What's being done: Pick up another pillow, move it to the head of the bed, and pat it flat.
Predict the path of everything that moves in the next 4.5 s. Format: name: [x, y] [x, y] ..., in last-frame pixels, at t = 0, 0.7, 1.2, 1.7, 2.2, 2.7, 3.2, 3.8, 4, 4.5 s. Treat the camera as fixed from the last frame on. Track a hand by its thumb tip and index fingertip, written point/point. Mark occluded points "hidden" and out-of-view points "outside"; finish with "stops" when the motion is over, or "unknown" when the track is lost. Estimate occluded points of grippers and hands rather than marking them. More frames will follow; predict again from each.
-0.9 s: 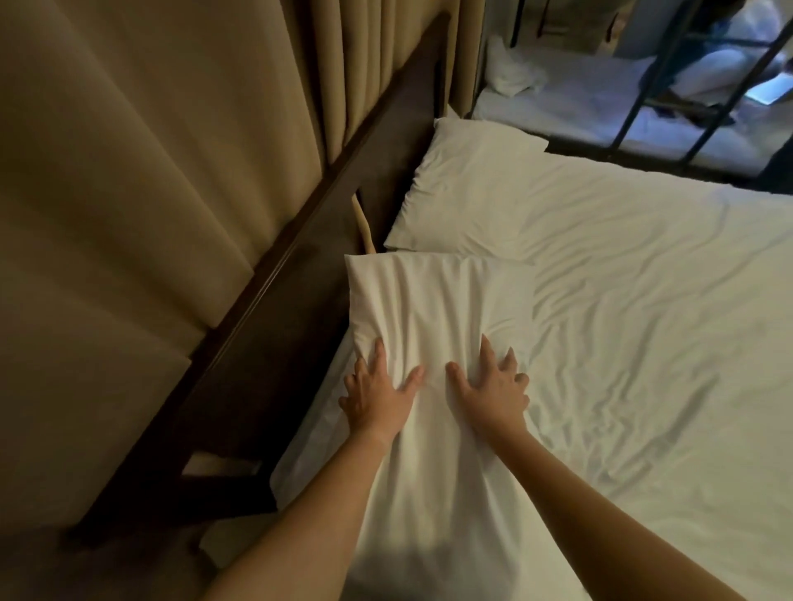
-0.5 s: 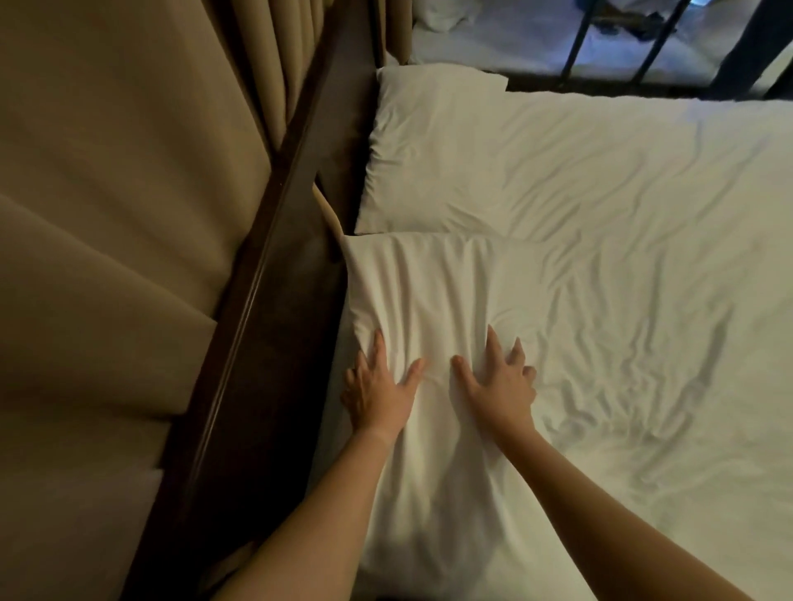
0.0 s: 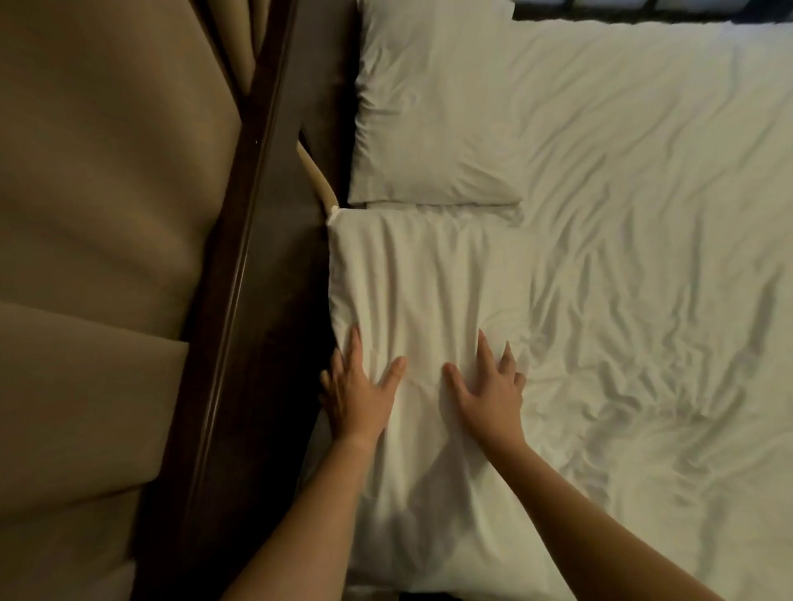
left hand: [402, 359]/[353, 329] [391, 342]/[356, 312] [385, 322]/[370, 293] [415, 273]/[405, 247] [376, 301]/[363, 278] [383, 408]/[369, 377] [366, 409]/[346, 380] [385, 331]/[372, 304] [383, 331]/[371, 304] [394, 382]/[375, 352]
right hand: [449, 365]/[483, 331] [444, 342]/[473, 309] [474, 307]/[487, 283] [427, 271]/[429, 246] [476, 289]/[488, 267] [439, 395]/[455, 361] [475, 392]/[493, 355] [441, 301]/[442, 274] [454, 297]/[457, 271] [444, 358]/[456, 317]

